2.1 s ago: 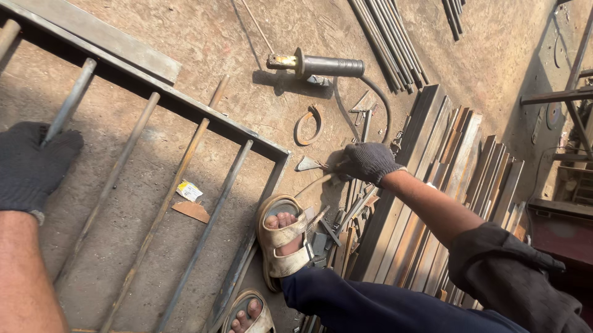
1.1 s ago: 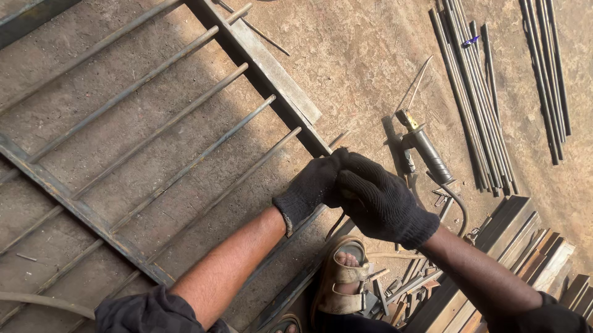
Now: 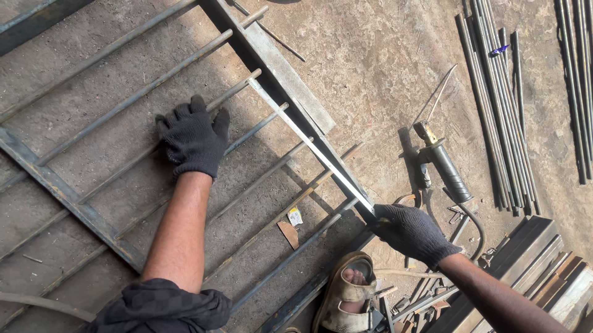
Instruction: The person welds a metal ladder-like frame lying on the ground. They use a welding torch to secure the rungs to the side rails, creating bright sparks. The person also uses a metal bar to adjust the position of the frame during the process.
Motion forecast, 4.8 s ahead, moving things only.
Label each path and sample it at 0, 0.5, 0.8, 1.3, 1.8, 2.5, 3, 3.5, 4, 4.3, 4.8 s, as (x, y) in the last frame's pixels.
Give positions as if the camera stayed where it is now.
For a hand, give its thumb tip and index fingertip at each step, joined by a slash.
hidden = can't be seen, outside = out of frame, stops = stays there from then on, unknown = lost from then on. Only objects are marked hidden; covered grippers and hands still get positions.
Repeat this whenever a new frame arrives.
blue tape measure: (381, 222) (381, 223) (382, 222) (372, 228) (372, 227) (364, 223) (369, 218) (358, 223) (361, 221) stops
left hand: (229, 104)/(196, 91) (224, 98)/(200, 102) (224, 101)/(205, 111) (223, 102)/(205, 112) (224, 107)/(202, 106) (227, 114)/(210, 111) (234, 115)/(209, 105) (228, 121)/(204, 116) (229, 123)/(205, 116) (229, 123)/(207, 113) (231, 121)/(210, 115)
right hand: (373, 232)/(370, 223) (372, 232)/(368, 223) (376, 231)/(371, 218) (364, 237)/(367, 230) (364, 238)/(365, 228) (354, 233)/(357, 221) (358, 230)/(364, 224) (348, 232)/(351, 219) (350, 230)/(352, 219) stops

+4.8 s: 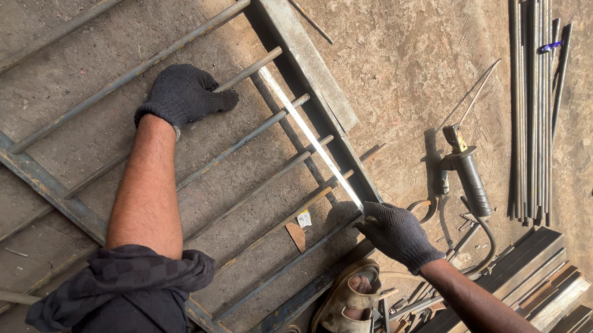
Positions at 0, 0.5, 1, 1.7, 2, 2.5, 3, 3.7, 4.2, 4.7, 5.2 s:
blue tape measure: (369, 217) (370, 217) (370, 218) (370, 215) (373, 209) (351, 182) (353, 180) (356, 178) (354, 178) (358, 189) (363, 218)
right hand: (357, 227)/(360, 211) (358, 227)/(360, 210) (358, 227)/(361, 211) (358, 225)/(360, 209) (360, 217)/(362, 202) (338, 192)/(341, 184) (342, 190)/(343, 181) (345, 187)/(347, 179) (344, 187)/(345, 178) (346, 202)/(352, 192) (352, 228)/(353, 212)

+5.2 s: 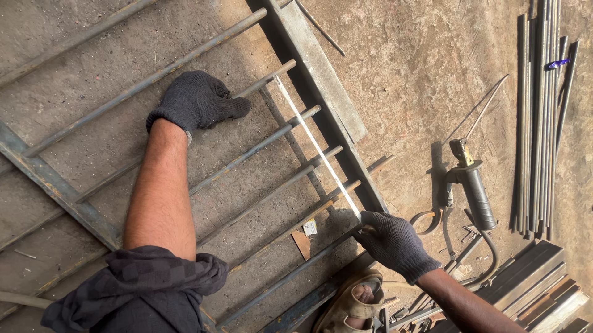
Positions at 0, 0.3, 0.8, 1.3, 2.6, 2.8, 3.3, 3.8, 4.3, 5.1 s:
welding electrode holder: (472, 183) (472, 183) (472, 183) (472, 183) (397, 205) (397, 201) (385, 190) (393, 195) (402, 191) (404, 192)
blue tape measure: (366, 227) (366, 227) (366, 226) (397, 231) hidden hidden hidden hidden hidden hidden
round steel rod: (132, 165) (131, 167) (130, 166) (133, 164) (141, 160) (142, 160) (146, 160) stops
left hand: (249, 110)/(224, 102) (247, 110)/(224, 101) (246, 111)/(221, 113) (251, 111)/(225, 97) (262, 105)/(238, 100) (262, 104)/(238, 99) (263, 103)/(239, 104) (264, 107)/(241, 94) stops
right hand: (356, 236)/(356, 220) (355, 237)/(357, 220) (356, 234)/(355, 219) (388, 237)/(393, 213) (381, 231)/(391, 182) (378, 229)/(389, 197) (371, 214)/(375, 191) (377, 221)/(381, 182) (393, 217)/(399, 177) (393, 218)/(396, 179)

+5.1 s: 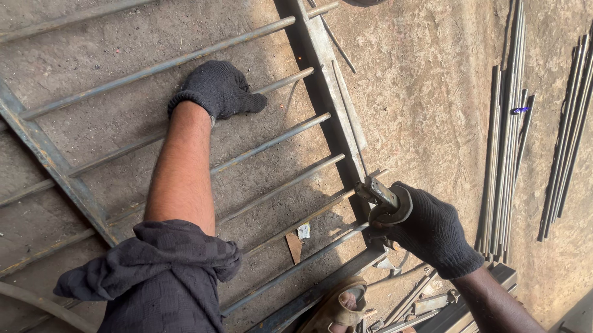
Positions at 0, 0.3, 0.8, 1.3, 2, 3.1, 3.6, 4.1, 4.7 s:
welding electrode holder: (396, 203) (391, 206) (397, 202) (402, 260) (298, 251) hidden hidden hidden (327, 288)
round steel rod: (144, 142) (140, 146) (136, 147) (104, 163) (110, 162) (111, 161) (119, 157) (108, 161) (107, 164)
left hand: (272, 105)/(245, 96) (272, 107)/(242, 96) (273, 107)/(243, 102) (278, 108)/(255, 91) (279, 109)/(261, 95) (279, 109)/(262, 95) (282, 109)/(262, 98) (276, 115)/(250, 106) (275, 108)/(247, 98)
right hand: (381, 229)/(387, 192) (376, 232)/(383, 194) (386, 227)/(390, 193) (370, 257)/(366, 222) (265, 247)/(280, 223) (230, 243)/(252, 218) (227, 251)/(236, 225) (220, 259)/(226, 232) (324, 321)/(314, 294)

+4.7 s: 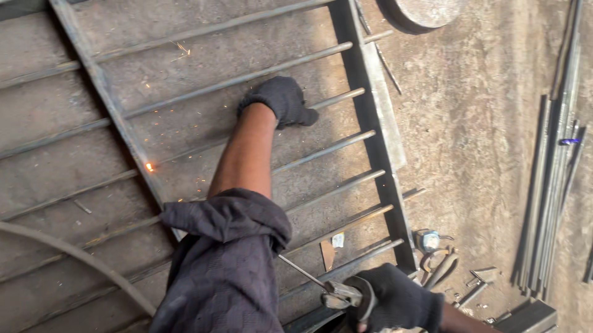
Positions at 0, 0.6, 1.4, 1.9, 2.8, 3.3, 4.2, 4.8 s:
welding electrode holder: (359, 298) (499, 262) (478, 143) (485, 144) (485, 144) (485, 144) (407, 221) (404, 215)
round steel rod: (171, 160) (187, 154) (189, 151) (190, 152) (186, 150) (186, 148) (189, 144) (191, 145)
left hand: (322, 122)/(295, 111) (319, 125)/(294, 112) (315, 122)/(292, 107) (318, 124)/(293, 114) (312, 119)/(283, 120) (310, 117)/(284, 113) (314, 117)/(292, 100) (318, 118)/(294, 102)
right hand: (355, 330)/(345, 302) (478, 293)/(475, 252) (451, 136)/(469, 143) (395, 86)/(405, 71) (439, 170)/(455, 157) (447, 167)/(500, 145) (397, 245)/(404, 213) (398, 243)/(407, 219)

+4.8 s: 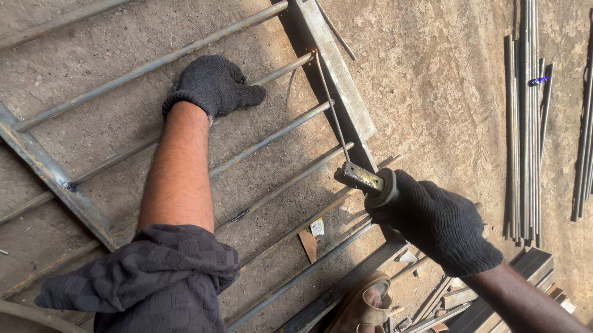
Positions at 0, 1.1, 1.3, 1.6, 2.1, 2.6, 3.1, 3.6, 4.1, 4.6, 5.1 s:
right hand: (382, 218)/(388, 192) (377, 216)/(384, 194) (379, 214)/(383, 180) (377, 219)/(380, 185) (381, 217)/(391, 205) (380, 218)/(384, 181) (377, 215)/(383, 195) (379, 217)/(381, 183) (381, 210)/(383, 179) (385, 216)/(386, 178) (384, 215)/(387, 175)

